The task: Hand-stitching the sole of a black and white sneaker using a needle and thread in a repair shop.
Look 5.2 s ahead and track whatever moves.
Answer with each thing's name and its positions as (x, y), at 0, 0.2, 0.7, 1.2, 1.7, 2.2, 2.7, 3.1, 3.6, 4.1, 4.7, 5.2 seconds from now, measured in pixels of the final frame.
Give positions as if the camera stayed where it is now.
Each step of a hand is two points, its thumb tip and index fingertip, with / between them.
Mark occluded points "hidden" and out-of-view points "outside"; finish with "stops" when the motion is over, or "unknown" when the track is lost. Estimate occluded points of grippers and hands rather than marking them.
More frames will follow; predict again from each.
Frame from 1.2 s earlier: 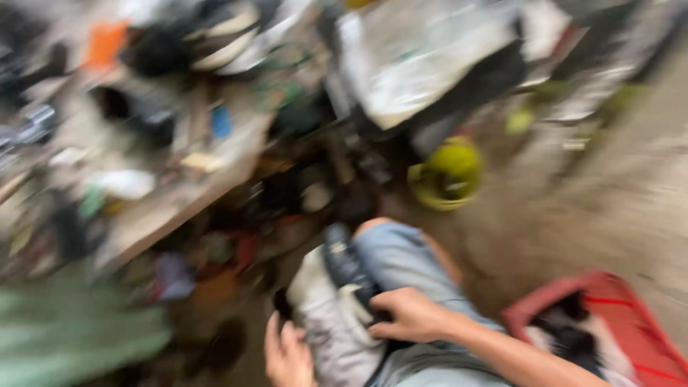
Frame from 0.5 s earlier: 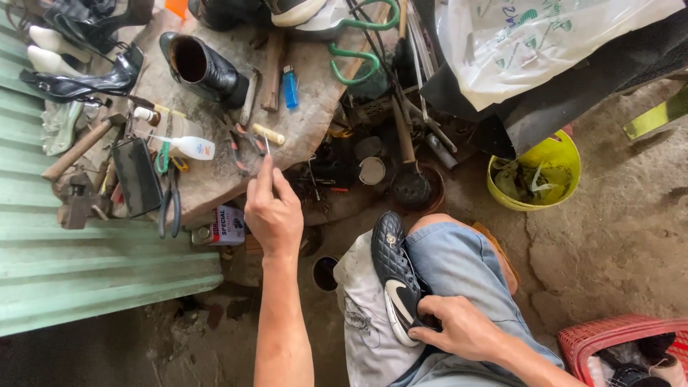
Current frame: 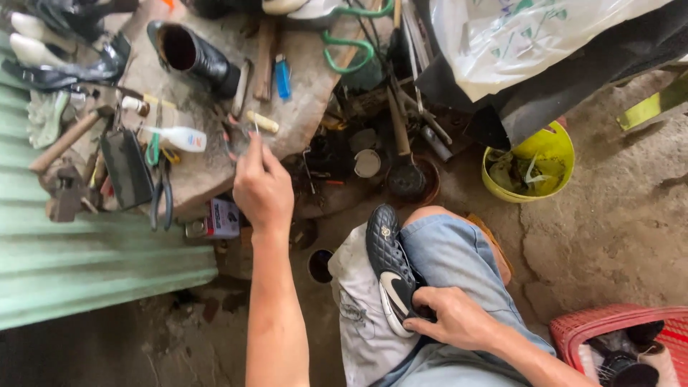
black and white sneaker: (391, 269) (392, 268) (392, 271) (392, 260) (388, 260) (391, 259) (393, 254) (396, 262) stops
wooden-handled stitching awl: (257, 133) (263, 134) (260, 126) (316, 310) (381, 339) (388, 333) (396, 319) hidden hidden hidden hidden hidden
black thread: (353, 313) (353, 313) (353, 313) (353, 313) (353, 313) (353, 313) (353, 313) (452, 284) (527, 290) (624, 285) hidden hidden
left hand: (263, 151)/(256, 133) (273, 155)/(264, 137) (268, 144)/(261, 128) (312, 315)/(318, 300) (376, 362)/(379, 340) (378, 362)/(385, 334) (391, 345)/(403, 321) (387, 347)/(392, 321) (493, 335)/(483, 279) (524, 321)/(529, 318) (488, 309)/(500, 306) (421, 290)/(424, 288)
right hand: (406, 324)/(422, 315) (405, 321)/(421, 313) (407, 324)/(424, 315) (414, 325)/(420, 305) (409, 327)/(436, 318) (410, 325)/(432, 321) (417, 323)/(426, 317) (465, 273)/(459, 274) (542, 290)/(521, 291) (636, 285)/(601, 296) (552, 308)/(535, 310) outside

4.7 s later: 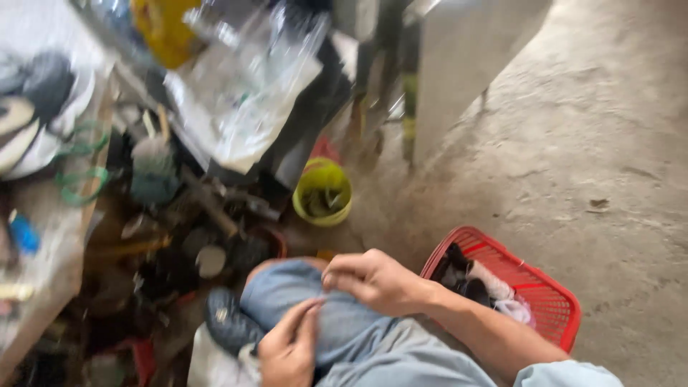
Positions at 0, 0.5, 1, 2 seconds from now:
left hand: (314, 311)/(323, 303) (296, 336)/(300, 332) (277, 345)/(281, 333) (346, 298)/(345, 288)
right hand: (328, 280)/(326, 288) (415, 276)/(393, 277) (398, 218)/(392, 219) (414, 193)/(402, 198)

